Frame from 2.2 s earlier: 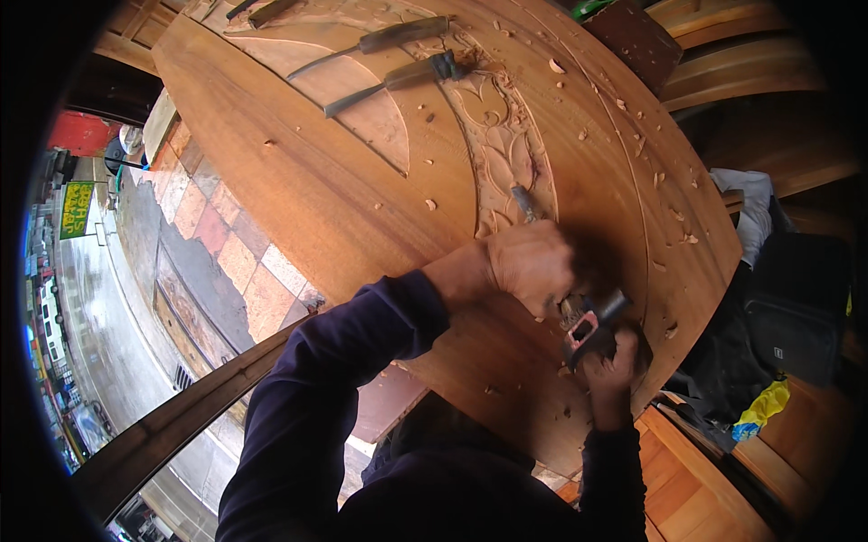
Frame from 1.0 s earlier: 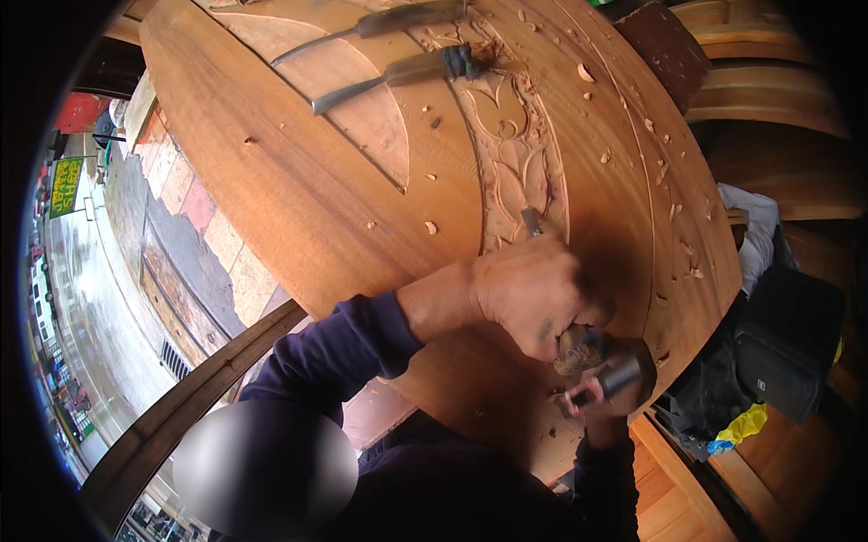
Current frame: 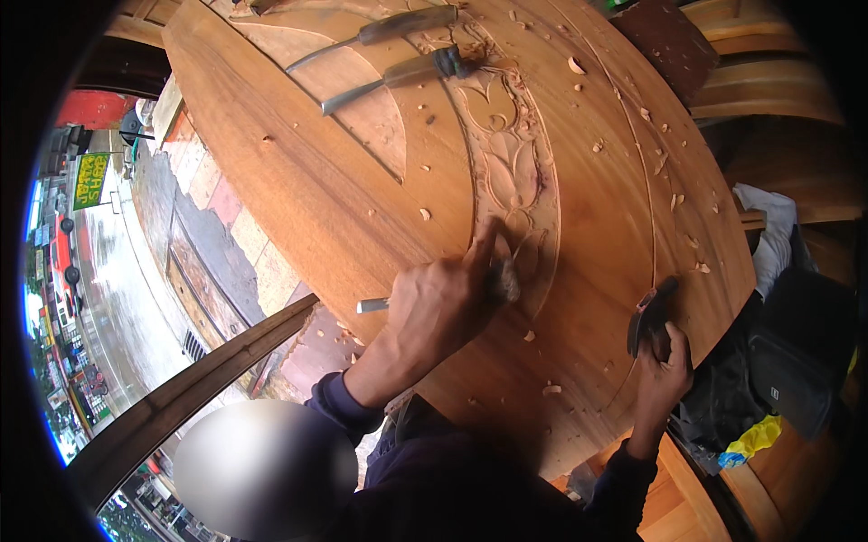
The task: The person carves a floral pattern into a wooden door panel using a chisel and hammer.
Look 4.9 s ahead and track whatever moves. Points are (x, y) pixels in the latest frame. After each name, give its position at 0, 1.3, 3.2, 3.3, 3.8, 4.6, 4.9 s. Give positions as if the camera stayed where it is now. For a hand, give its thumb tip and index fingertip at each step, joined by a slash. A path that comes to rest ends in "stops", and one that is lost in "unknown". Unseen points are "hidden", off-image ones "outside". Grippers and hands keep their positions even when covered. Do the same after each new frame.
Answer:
claw hammer: (652, 320) (652, 315) (651, 323) (651, 323) (657, 344) (727, 298) (749, 258)
chisel with frayed wooden handle: (441, 294) (485, 219) (427, 120) stops
narrow chisel with black and blue handle: hidden hidden (198, 9) (190, 40) (647, 272) (602, 157) (602, 154)
left hand: (493, 274)/(492, 213) (539, 242)/(547, 190) (202, 28)/(191, 25) (192, 61)/(170, 53) (701, 297)/(729, 278) (677, 147)/(662, 120) (682, 140)/(663, 108)
right hand: (645, 337)/(667, 325) (652, 327)/(671, 309) (659, 335)/(680, 313) (660, 335)/(680, 313) (650, 327)/(662, 314) (719, 308)/(725, 281) (739, 261)/(737, 233)

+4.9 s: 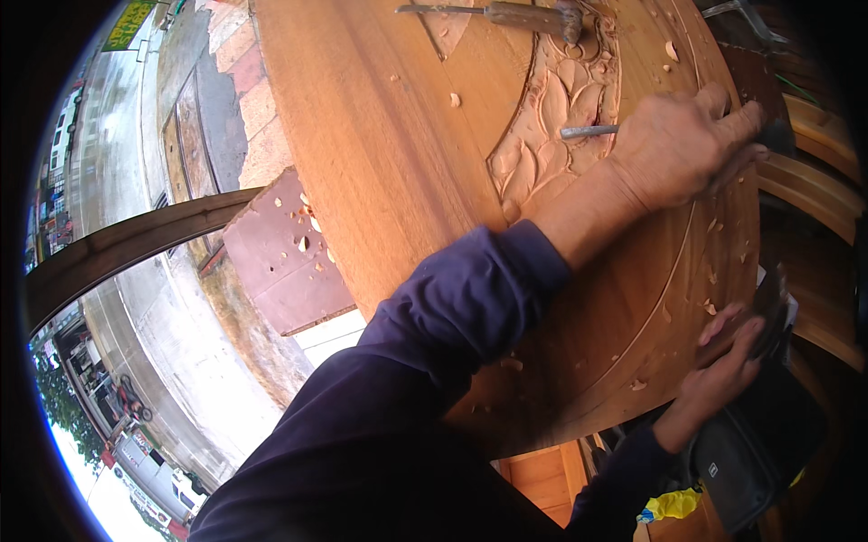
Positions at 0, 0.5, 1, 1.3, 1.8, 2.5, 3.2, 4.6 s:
claw hammer: (762, 318) (813, 159) (823, 128) (824, 124) (832, 270) (838, 191) (723, 295) (625, 337)
narrow chisel with black and blue handle: (671, 133) (668, 115) (664, 99) (658, 91) (674, 145) (670, 122) (451, 29) (464, 168)
left hand: (757, 162)/(751, 122) (752, 132)/(738, 94) (748, 106)/(730, 63) (754, 111)/(735, 53) (765, 194)/(758, 143) (758, 151)/(749, 91) outside/(473, 4) (530, 167)/(532, 132)
right hand: (754, 316)/(758, 290) (780, 169)/(782, 160) (790, 139)/(791, 124) (801, 142)/(806, 118) (801, 267)/(828, 248) (816, 194)/(836, 163) (692, 302)/(708, 282) (620, 355)/(656, 330)

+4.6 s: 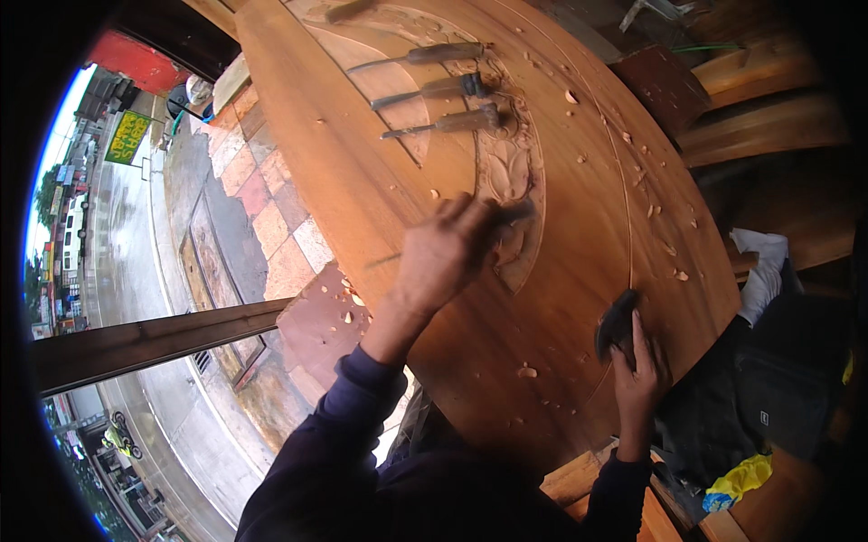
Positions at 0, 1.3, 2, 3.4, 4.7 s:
narrow chisel with black and blue handle: (454, 236) (407, 77) stops
wide gouge with dark-capped wooden handle: (431, 91) (486, 224) (499, 205) (503, 181) (512, 182)
left hand: (495, 223)/(489, 199) (510, 278)/(529, 267) (562, 232)/(542, 246) (560, 221)/(536, 244) (565, 220)/(550, 238)
right hand: (620, 346)/(639, 312) (526, 288)/(526, 263) (549, 278)/(538, 270) (557, 260)/(552, 256) (548, 261)/(546, 248)

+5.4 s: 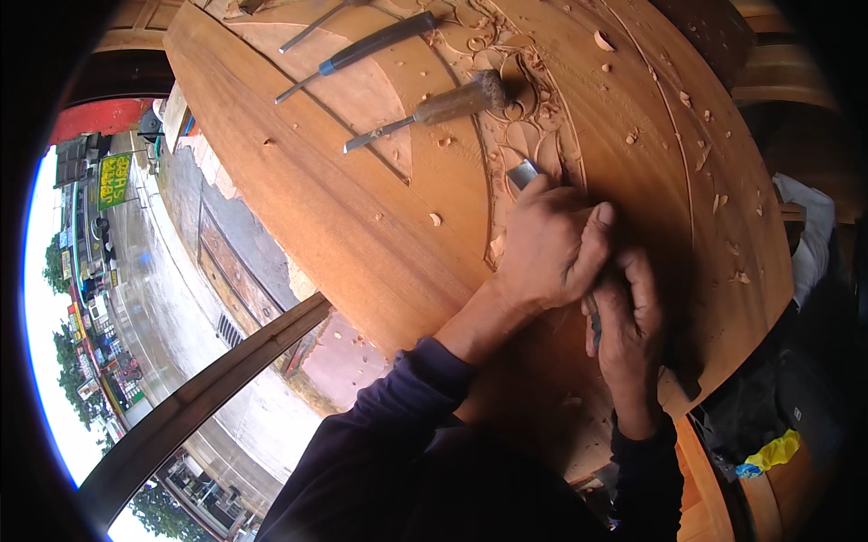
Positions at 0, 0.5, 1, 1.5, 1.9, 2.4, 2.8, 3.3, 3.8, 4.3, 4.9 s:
chisel with frayed wooden handle: (426, 114) (426, 114) (426, 114) (383, 87) (357, 97) (378, 83) stops
wide gouge with dark-capped wooden handle: (563, 247) (571, 247) (612, 295) (591, 105) (482, 55) (474, 68) (493, 82) (506, 103) (636, 381) (587, 403) (576, 385)
left hand: (611, 225)/(590, 248) (604, 201)/(590, 229) (654, 285)/(623, 272) (443, 77)/(426, 42) (367, 16)/(375, 2) outside outside/(428, 6) outside/(427, 9) (372, 17)/outside (508, 331)/(519, 288) (550, 406)/(587, 394)
right hand: (602, 280)/(595, 274) (606, 264)/(594, 260) (688, 377)/(683, 292) (651, 10)/outside outside outside outside (483, 18)/(455, 15) (665, 376)/(713, 359) (563, 407)/(599, 403) (576, 427)/(613, 400)

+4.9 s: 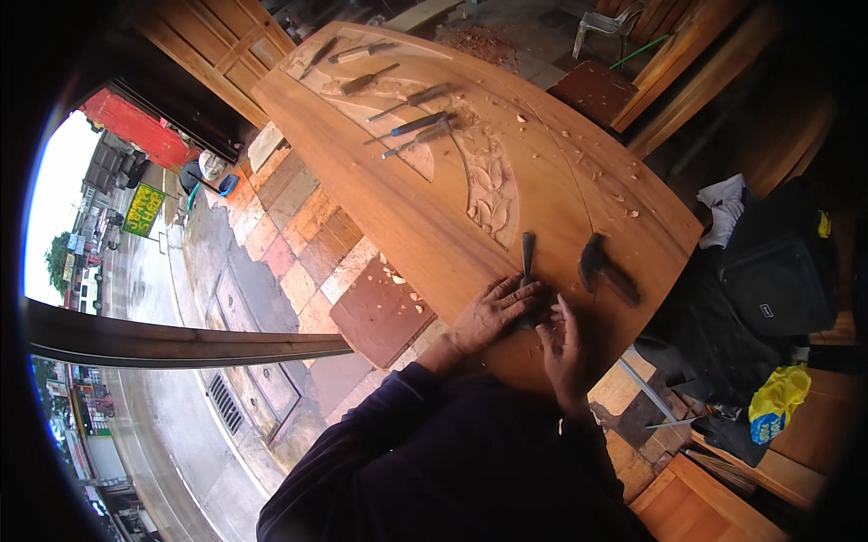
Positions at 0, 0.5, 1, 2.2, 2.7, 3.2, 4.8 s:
claw hammer: (602, 267) (602, 267) (602, 267) (639, 291) (642, 305) (640, 300) (641, 289)
wide gouge with dark-capped wooden handle: (528, 279) (510, 232) (391, 98) (424, 99) stops
long bent gouge with brown handle: (411, 102) (411, 102) (411, 102) (549, 155) stops
left hand: (519, 322)/(541, 298) (507, 255)/(533, 237) (403, 97)/(407, 85) (584, 128)/(585, 148) (604, 131)/(602, 138) (597, 130)/(602, 135) (598, 131)/(605, 142)
right hand: (541, 327)/(562, 298) (577, 327)/(594, 306) (569, 328)/(598, 312) (614, 311)/(638, 292) (617, 320)/(639, 308) (611, 321)/(640, 301) (615, 309)/(639, 294)

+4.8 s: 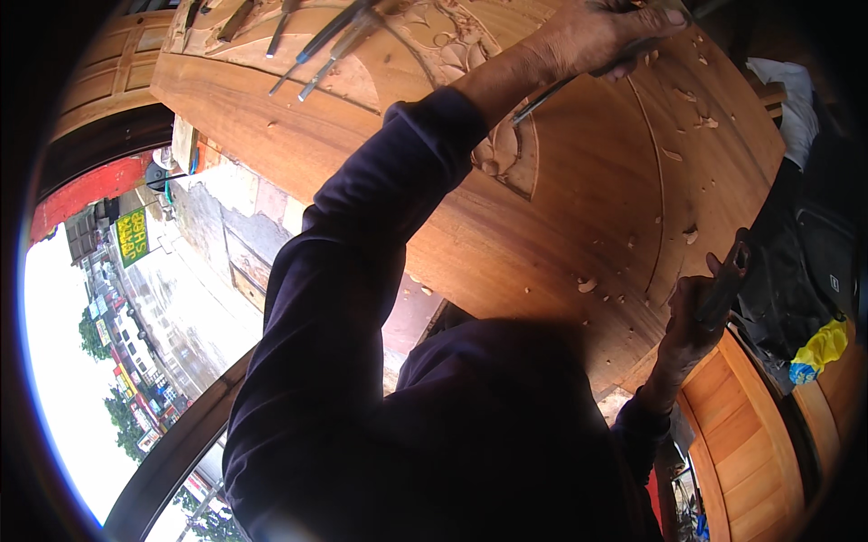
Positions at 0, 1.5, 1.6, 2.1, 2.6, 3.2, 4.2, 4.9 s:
claw hammer: (726, 279) outside outside outside hidden hidden outside outside
long bent gouge with brown handle: (597, 62) (578, 55) (568, 53) (555, 49) (532, 51) (507, 55) (524, 59) (557, 71)
left hand: (680, 9)/(680, 20) outside outside outside outside outside outside outside/(609, 31)
right hand: (684, 281)/(716, 257) (663, 4)/outside outside outside outside outside outside (647, 24)/(650, 10)

